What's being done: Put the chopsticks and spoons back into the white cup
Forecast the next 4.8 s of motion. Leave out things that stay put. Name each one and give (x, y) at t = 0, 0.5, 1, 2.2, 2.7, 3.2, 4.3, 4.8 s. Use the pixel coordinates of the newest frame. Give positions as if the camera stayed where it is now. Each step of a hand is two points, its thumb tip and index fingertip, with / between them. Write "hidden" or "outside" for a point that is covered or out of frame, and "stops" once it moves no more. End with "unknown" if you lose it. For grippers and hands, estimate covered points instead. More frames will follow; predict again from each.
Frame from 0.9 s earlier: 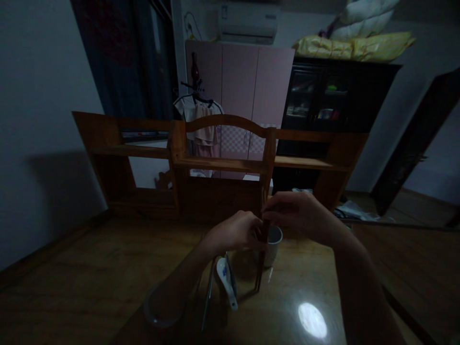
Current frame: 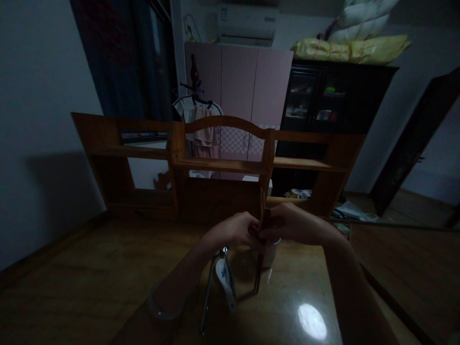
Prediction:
pair of dark brown chopsticks: (262, 252) (299, 209) (290, 213) (270, 218) (276, 198) stops
left hand: (268, 257)/(268, 245) (236, 205)/(226, 205) (234, 201)/(224, 204) (239, 203)/(226, 211) (230, 208)/(221, 210) unknown
right hand: (262, 236)/(262, 237) (314, 196)/(310, 196) (299, 200)/(295, 201) (271, 210)/(268, 210) (271, 210)/(271, 217) (272, 209)/(267, 210) (290, 189)/(288, 202) (302, 183)/(299, 195)

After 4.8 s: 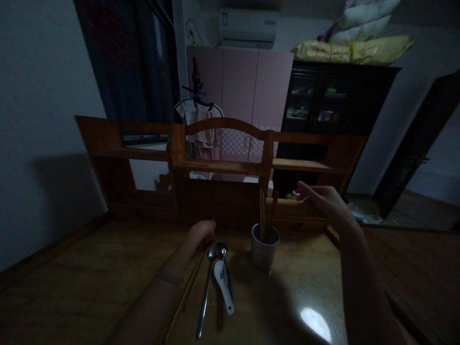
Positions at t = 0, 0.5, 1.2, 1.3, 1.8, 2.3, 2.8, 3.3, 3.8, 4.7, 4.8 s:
pair of light wooden chopsticks: (192, 279) (206, 268) (250, 236) (249, 237) (246, 241) (244, 248) (243, 249) (241, 250) stops
right hand: (300, 185)/(298, 197) (302, 182)/(299, 193) (254, 232)/(253, 228) (254, 233)/(254, 232) (250, 240)/(252, 242) (249, 245)/(251, 246) (250, 233)/(249, 232) (249, 237)/(249, 236) (249, 237)/(249, 237) (245, 237)/(243, 236) (245, 238)/(243, 237)

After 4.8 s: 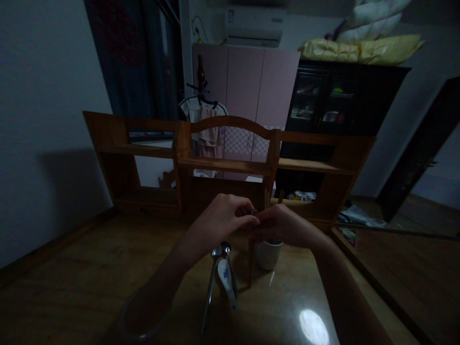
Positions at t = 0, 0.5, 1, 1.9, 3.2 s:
left hand: (261, 221)/(258, 219) (259, 220)/(263, 209) (260, 222)/(269, 215) (260, 222)/(260, 215) (260, 220)/(259, 212)

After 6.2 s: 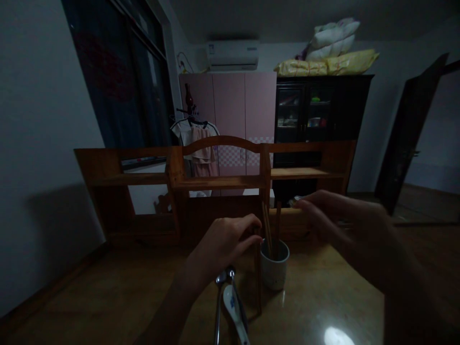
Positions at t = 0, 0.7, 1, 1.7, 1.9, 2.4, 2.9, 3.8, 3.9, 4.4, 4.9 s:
pair of light wooden chopsticks: (258, 269) (259, 272) (259, 273) (260, 273) (261, 273) (261, 274) (261, 275) (268, 276) (269, 275) (306, 207) (288, 231)
left hand: (263, 240)/(263, 232) (261, 248)/(264, 230) (259, 247)/(256, 228) (255, 244)/(248, 241) (254, 243)/(247, 240) (261, 247)/(252, 238) (266, 257)/(262, 256) (271, 255)/(269, 253) (273, 251)/(271, 249) (223, 193)/(232, 198) (222, 193)/(230, 200)
right hand: (300, 215)/(294, 218) (261, 242)/(260, 246) (260, 240)/(258, 238) (259, 239)/(255, 238) (259, 240)/(256, 238) (259, 239)/(256, 241) (258, 241)/(256, 240) (260, 236)/(258, 234) (264, 234)/(261, 232) (348, 178)/(346, 177) (303, 198)/(300, 200)

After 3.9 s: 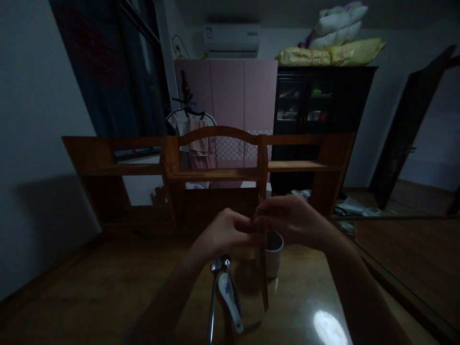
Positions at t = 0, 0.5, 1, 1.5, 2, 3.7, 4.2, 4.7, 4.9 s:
pair of light wooden chopsticks: (262, 263) (301, 197) (285, 222) (284, 224) (283, 227) stops
short metal spoon: (229, 276) (229, 276) (229, 276) (229, 276) (229, 276) (229, 276) (231, 276) (229, 243) (237, 237)
left hand: (267, 240)/(265, 239) (218, 183)/(227, 188) (216, 182)/(224, 189) (216, 182)/(224, 189) (216, 182)/(223, 190) (233, 264)/(226, 253) (230, 259)/(224, 251) (232, 222)/(228, 217) (245, 213)/(241, 204)
right hand: (258, 223)/(256, 222) (345, 169)/(343, 168) (299, 190)/(296, 192) (289, 199)/(290, 204) (287, 201)/(293, 209) (315, 183)/(314, 190) (325, 176)/(322, 185) unknown

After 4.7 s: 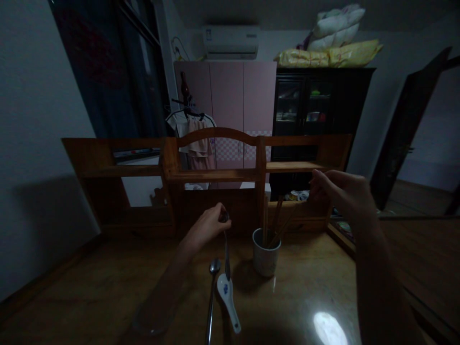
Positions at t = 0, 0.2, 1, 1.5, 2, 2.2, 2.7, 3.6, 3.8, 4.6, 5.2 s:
short metal spoon: (226, 243) (232, 237) (248, 250) (243, 246) (240, 247) (244, 247) (255, 252) (260, 220) (273, 209) (258, 233) (257, 233)
left hand: (231, 223)/(227, 218) (243, 214)/(240, 205) (254, 212)/(268, 212) (254, 211)/(264, 217) (254, 212)/(267, 217) (255, 214)/(267, 221) (257, 223)/(263, 211) (254, 214)/(259, 206) (234, 195)/(240, 195) (227, 195)/(230, 197) (226, 243)/(219, 240)

